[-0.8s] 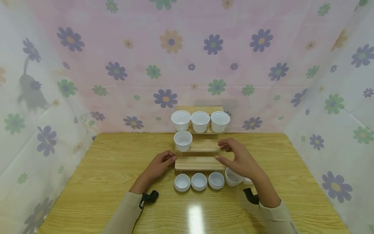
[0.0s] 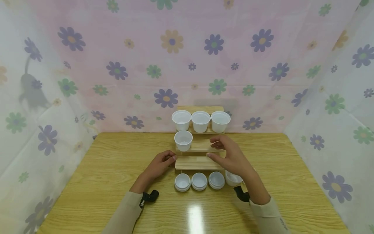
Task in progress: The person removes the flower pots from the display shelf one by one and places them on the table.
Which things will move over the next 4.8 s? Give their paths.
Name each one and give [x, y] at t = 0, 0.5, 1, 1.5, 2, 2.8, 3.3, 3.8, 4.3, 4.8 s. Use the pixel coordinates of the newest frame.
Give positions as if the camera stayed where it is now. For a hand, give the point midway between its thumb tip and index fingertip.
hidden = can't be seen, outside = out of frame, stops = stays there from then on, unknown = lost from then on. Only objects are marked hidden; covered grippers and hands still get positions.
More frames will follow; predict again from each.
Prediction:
right hand: [205, 148] [200, 146] [196, 146] [194, 145] [195, 144] [191, 142] [186, 142] [182, 141] stops

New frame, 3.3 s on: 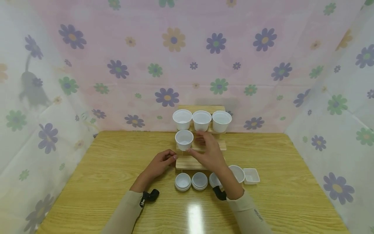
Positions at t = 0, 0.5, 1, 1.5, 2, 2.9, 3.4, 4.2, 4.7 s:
white round plastic flower pot: [184, 140] [184, 140] [184, 139] [184, 140] [185, 140] [194, 144] [199, 146] [206, 149] [214, 152]
right hand: [187, 141] [183, 140] [181, 140] [182, 141] [182, 142] [190, 145] [195, 147] [203, 148] [210, 151]

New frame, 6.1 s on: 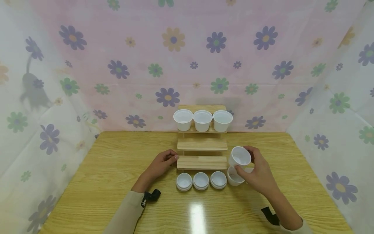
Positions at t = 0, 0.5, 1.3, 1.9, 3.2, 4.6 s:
white round plastic flower pot: [240, 157] [246, 158] [252, 161] [254, 162] [268, 164] [266, 170]
right hand: [236, 157] [241, 157] [247, 160] [247, 160] [263, 162] [261, 169]

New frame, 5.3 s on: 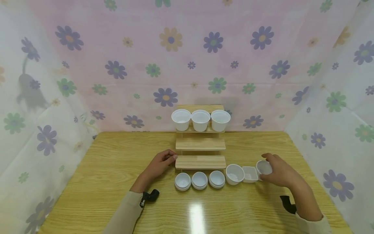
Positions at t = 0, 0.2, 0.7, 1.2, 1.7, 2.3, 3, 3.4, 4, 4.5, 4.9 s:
right hand: [256, 165] [254, 161] [251, 155] [240, 152] [231, 149] [226, 150] [223, 149] [220, 149] [221, 145] [224, 135] [224, 128]

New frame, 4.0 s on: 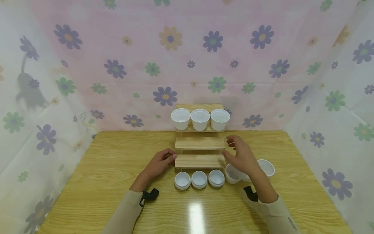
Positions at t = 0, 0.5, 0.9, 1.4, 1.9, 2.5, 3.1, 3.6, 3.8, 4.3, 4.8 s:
white round plastic flower pot: [220, 119] [220, 119] [220, 119] [220, 119] [220, 119] [220, 119] [224, 122] [223, 127] [220, 130] [212, 138] [205, 149]
right hand: [220, 144] [223, 134] [223, 127] [222, 122] [219, 118] [219, 117] [221, 120] [221, 126] [218, 129] [209, 137] [199, 150]

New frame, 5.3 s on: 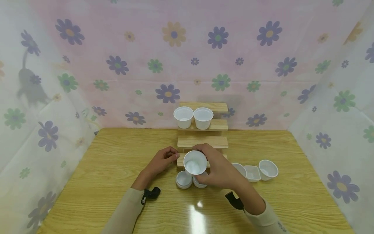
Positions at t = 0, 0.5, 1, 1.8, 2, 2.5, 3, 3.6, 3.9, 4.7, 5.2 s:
white round plastic flower pot: [195, 163] [185, 178] [179, 189] [178, 198] stops
right hand: [189, 163] [179, 179] [173, 190] [172, 199] [172, 200] [173, 198] [180, 165] [197, 129] [200, 122] [196, 123] [200, 123]

